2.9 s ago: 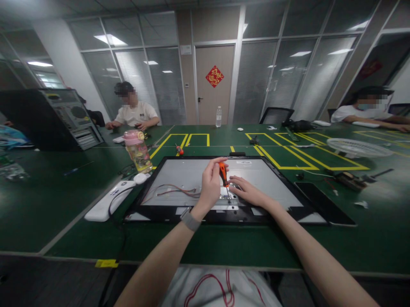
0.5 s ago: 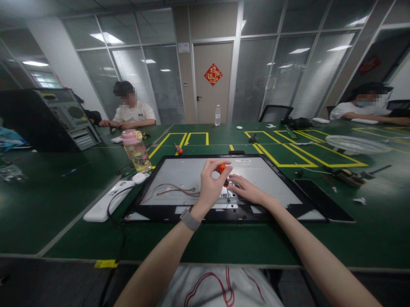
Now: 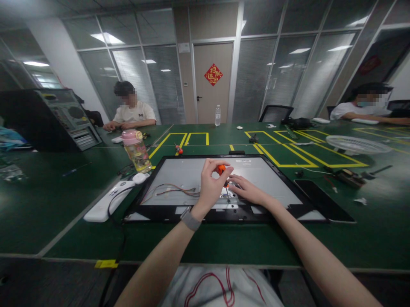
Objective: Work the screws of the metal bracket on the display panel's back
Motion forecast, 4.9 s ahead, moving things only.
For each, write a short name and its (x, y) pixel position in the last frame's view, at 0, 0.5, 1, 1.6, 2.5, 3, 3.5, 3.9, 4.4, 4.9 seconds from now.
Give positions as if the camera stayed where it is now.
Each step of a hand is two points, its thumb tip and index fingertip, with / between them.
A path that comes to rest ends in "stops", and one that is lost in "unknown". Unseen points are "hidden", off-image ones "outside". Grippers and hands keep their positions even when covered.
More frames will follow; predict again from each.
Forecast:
left hand: (227, 176)/(226, 175) (220, 172)/(225, 168) (216, 171)/(222, 166) (215, 170)/(223, 166) (218, 172)/(222, 164) (225, 175)/(224, 168) (221, 174)/(227, 166) (222, 175)/(224, 165) (217, 174)/(223, 164) (225, 176)/(226, 169)

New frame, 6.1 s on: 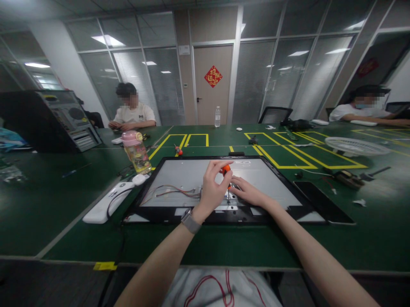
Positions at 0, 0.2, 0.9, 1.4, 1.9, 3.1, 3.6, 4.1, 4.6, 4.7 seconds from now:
orange and black screwdriver: (227, 182) (227, 182) (228, 181) (228, 183) (224, 182) (210, 180) (206, 181) stops
left hand: (226, 180)/(229, 172) (228, 180)/(229, 172) (225, 180)/(232, 171) (226, 184)/(233, 175) (219, 187)/(221, 172) (209, 180)/(211, 173) (205, 175)/(206, 174) (197, 172)/(204, 169) (197, 172)/(204, 168) (198, 172)/(204, 166)

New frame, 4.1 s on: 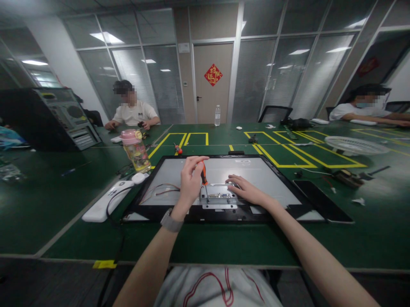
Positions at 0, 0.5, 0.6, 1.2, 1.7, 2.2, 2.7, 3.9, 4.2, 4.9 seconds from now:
left hand: (197, 171)/(204, 168) (196, 171)/(204, 166) (198, 171)/(204, 164) (206, 174)/(206, 169) (195, 170)/(203, 164) (195, 170)/(203, 162) (201, 172)/(205, 166) (200, 172)/(205, 166) (201, 172)/(201, 168) (204, 174)/(203, 161)

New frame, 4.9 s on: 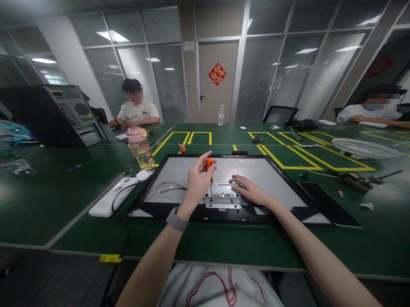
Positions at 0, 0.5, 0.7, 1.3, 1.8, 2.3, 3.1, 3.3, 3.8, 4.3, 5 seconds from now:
orange and black screwdriver: (211, 177) (210, 178) (210, 177) (211, 177) (212, 178) (212, 178) (195, 165) (186, 166) (180, 182) (182, 182) (171, 191)
left hand: (209, 173)/(208, 161) (210, 174)/(211, 169) (204, 171)/(211, 165) (205, 171)/(211, 166) (208, 173)/(211, 167) (209, 174)/(212, 167) (190, 163)/(185, 158) (182, 170)/(175, 168) (170, 195)/(174, 190) (174, 189)/(173, 188) (206, 185)/(205, 184)
right hand: (228, 196)/(224, 192) (228, 195)/(224, 191) (229, 196)/(225, 192) (228, 195)/(225, 192) (228, 195)/(225, 192) (228, 195)/(225, 191) (228, 195)/(225, 191) (228, 195)/(225, 191) (299, 186)/(311, 183) (306, 200)/(322, 199) (338, 220)/(334, 202)

